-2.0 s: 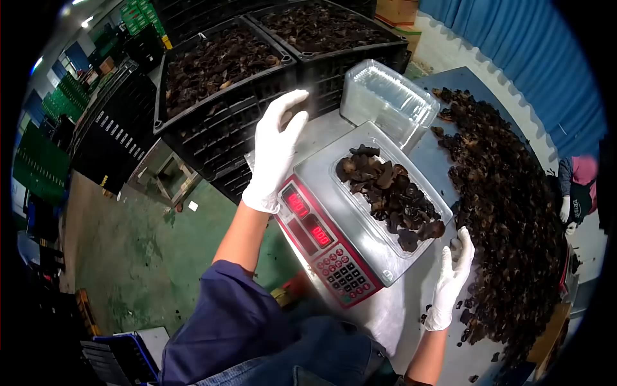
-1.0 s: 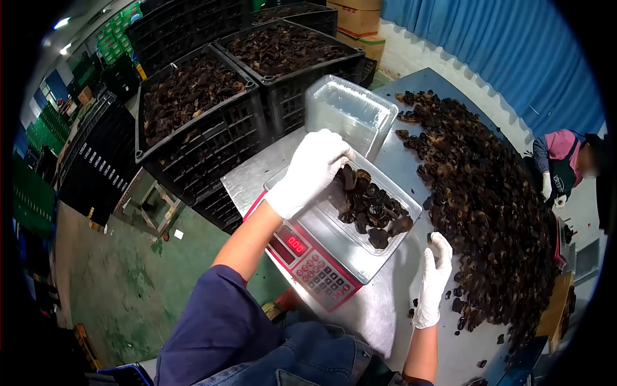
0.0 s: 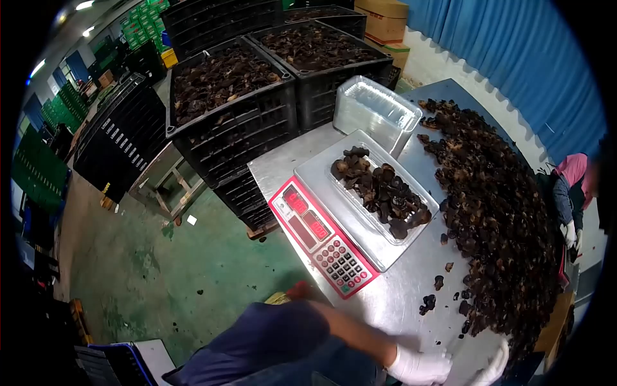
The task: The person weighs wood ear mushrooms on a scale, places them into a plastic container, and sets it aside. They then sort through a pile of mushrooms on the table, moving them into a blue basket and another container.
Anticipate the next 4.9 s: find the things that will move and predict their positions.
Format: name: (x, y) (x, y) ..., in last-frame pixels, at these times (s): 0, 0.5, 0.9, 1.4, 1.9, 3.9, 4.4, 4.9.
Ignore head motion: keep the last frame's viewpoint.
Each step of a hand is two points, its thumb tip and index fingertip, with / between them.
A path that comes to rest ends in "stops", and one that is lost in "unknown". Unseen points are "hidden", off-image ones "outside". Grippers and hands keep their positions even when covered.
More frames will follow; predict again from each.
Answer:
clear plastic tray filled with mushrooms: (380, 191) (380, 192) (411, 232) outside outside outside stops
left hand: (426, 379)/(436, 374) (350, 144)/(340, 129) (398, 191)/(397, 181) (455, 375)/(467, 356) (460, 377)/(480, 367) unknown
right hand: (476, 343)/(497, 335) (445, 264)/(449, 252) (465, 249)/(454, 243) outside outside unknown

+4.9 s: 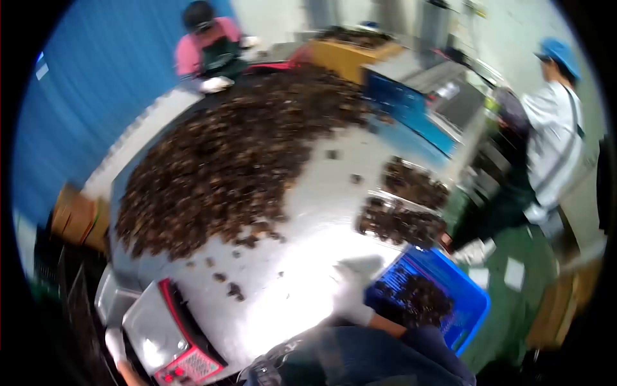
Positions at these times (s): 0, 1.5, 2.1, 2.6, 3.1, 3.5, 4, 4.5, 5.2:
empty clear plastic tray: hidden (135, 330) (148, 337) stops
left hand: (117, 327)/(118, 325) (142, 350)/(136, 343) (234, 281)/(213, 268) (222, 276)/(214, 267) (358, 313)/(362, 299) (235, 286)/(197, 280) (245, 289)/(205, 281) (238, 292)/(207, 282) (272, 283)/(265, 274)
right hand: (328, 290)/(326, 275) (308, 282)/(303, 265) (346, 296)/(339, 292) (261, 245)/(256, 213) (267, 234)/(252, 215) (259, 256)/(244, 238) (263, 178)/(267, 166) (242, 266)/(230, 248) (269, 243)/(264, 239)

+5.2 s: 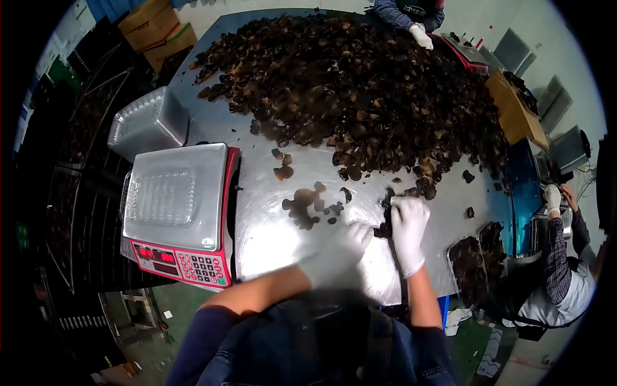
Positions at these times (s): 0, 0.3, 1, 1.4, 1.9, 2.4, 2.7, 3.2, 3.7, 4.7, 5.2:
left hand: (365, 246)/(368, 234) (349, 202)/(348, 198) (413, 294)/(414, 291) (395, 179)/(397, 177) (419, 239)/(419, 238) (414, 308)/(420, 296) (365, 220)/(369, 208) (336, 166)/(337, 163) (340, 166)/(338, 165) (363, 184)/(357, 178) (339, 221)/(335, 218)
right hand: (393, 209)/(393, 202) (386, 254)/(388, 244) (413, 201)/(415, 189) (415, 229)/(421, 214) (431, 250)/(433, 240) (409, 212)/(411, 204) (424, 286)/(425, 272) (397, 223)/(402, 205) (386, 161)/(388, 163) (424, 296)/(428, 280) (356, 264)/(363, 234)

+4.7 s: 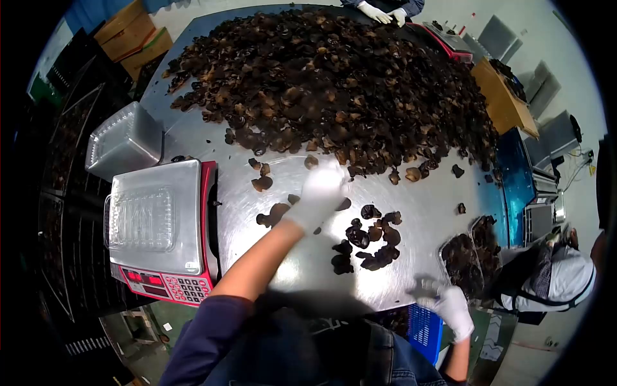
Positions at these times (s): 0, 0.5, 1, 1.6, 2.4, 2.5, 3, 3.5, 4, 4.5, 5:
left hand: (347, 190)/(340, 184) (324, 232)/(320, 229) (345, 183)/(342, 171) (362, 196)/(361, 193) (339, 220)/(352, 203) (332, 235)/(344, 219) (305, 220)/(297, 195) (268, 170)/(258, 160) (298, 151)/(297, 131) (324, 187)/(321, 185) (344, 170)/(343, 160)
right hand: (417, 302)/(420, 285) (345, 274)/(349, 244) (375, 182)/(376, 177) (429, 288)/(433, 278) (363, 241)/(383, 210) (346, 248)/(356, 216) (365, 257)/(379, 235) (306, 172)/(307, 152) (351, 178)/(352, 165) (358, 181)/(364, 169) (372, 238)/(379, 227)

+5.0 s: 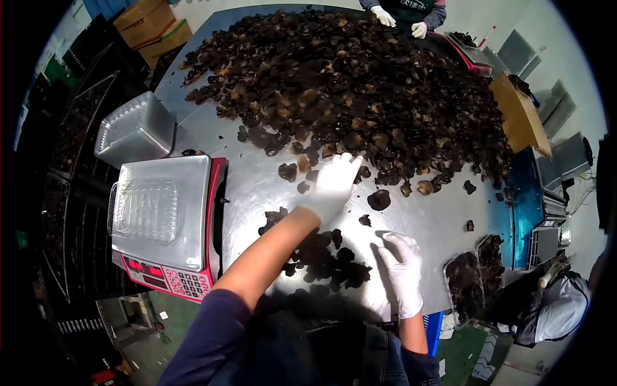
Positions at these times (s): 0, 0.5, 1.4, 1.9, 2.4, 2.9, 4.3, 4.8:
left hand: (356, 178)/(356, 167) (343, 191)/(348, 182) (336, 255)/(339, 251) (351, 256)/(345, 250) (390, 334)/(401, 317) (343, 310)/(340, 307) (364, 200)/(362, 197) (369, 202)/(374, 194)
right hand: (378, 250)/(386, 239) (386, 219)/(397, 192) (351, 298)/(358, 276) (381, 259)/(380, 254) (398, 263)/(398, 253) (349, 284)/(341, 267) (429, 237)/(432, 228) (402, 239)/(407, 228)

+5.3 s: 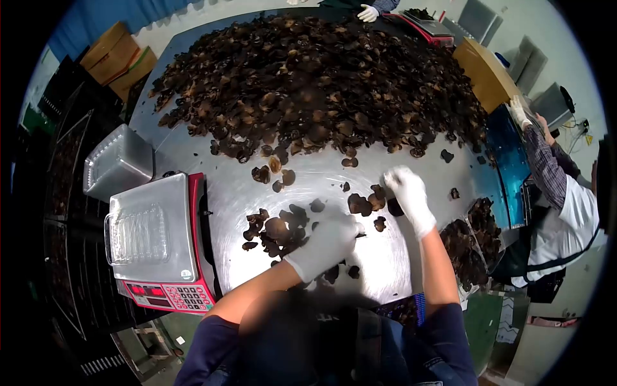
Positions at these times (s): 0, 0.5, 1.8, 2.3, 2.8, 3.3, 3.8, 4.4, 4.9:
left hand: (356, 240)/(358, 233) (356, 248)/(358, 245) (347, 216)/(352, 199) (280, 209)/(281, 201) (355, 254)/(360, 246) (300, 189)/(301, 182) (314, 207)/(310, 204) (261, 173)/(259, 168) (324, 229)/(325, 219)
right hand: (387, 180)/(391, 178) (410, 236)/(415, 217) (362, 234)/(370, 212) (338, 247)/(335, 236) (415, 236)/(414, 228) (338, 220)/(342, 209) (331, 213)/(337, 207) (414, 303)/(410, 300) (335, 145)/(345, 118)

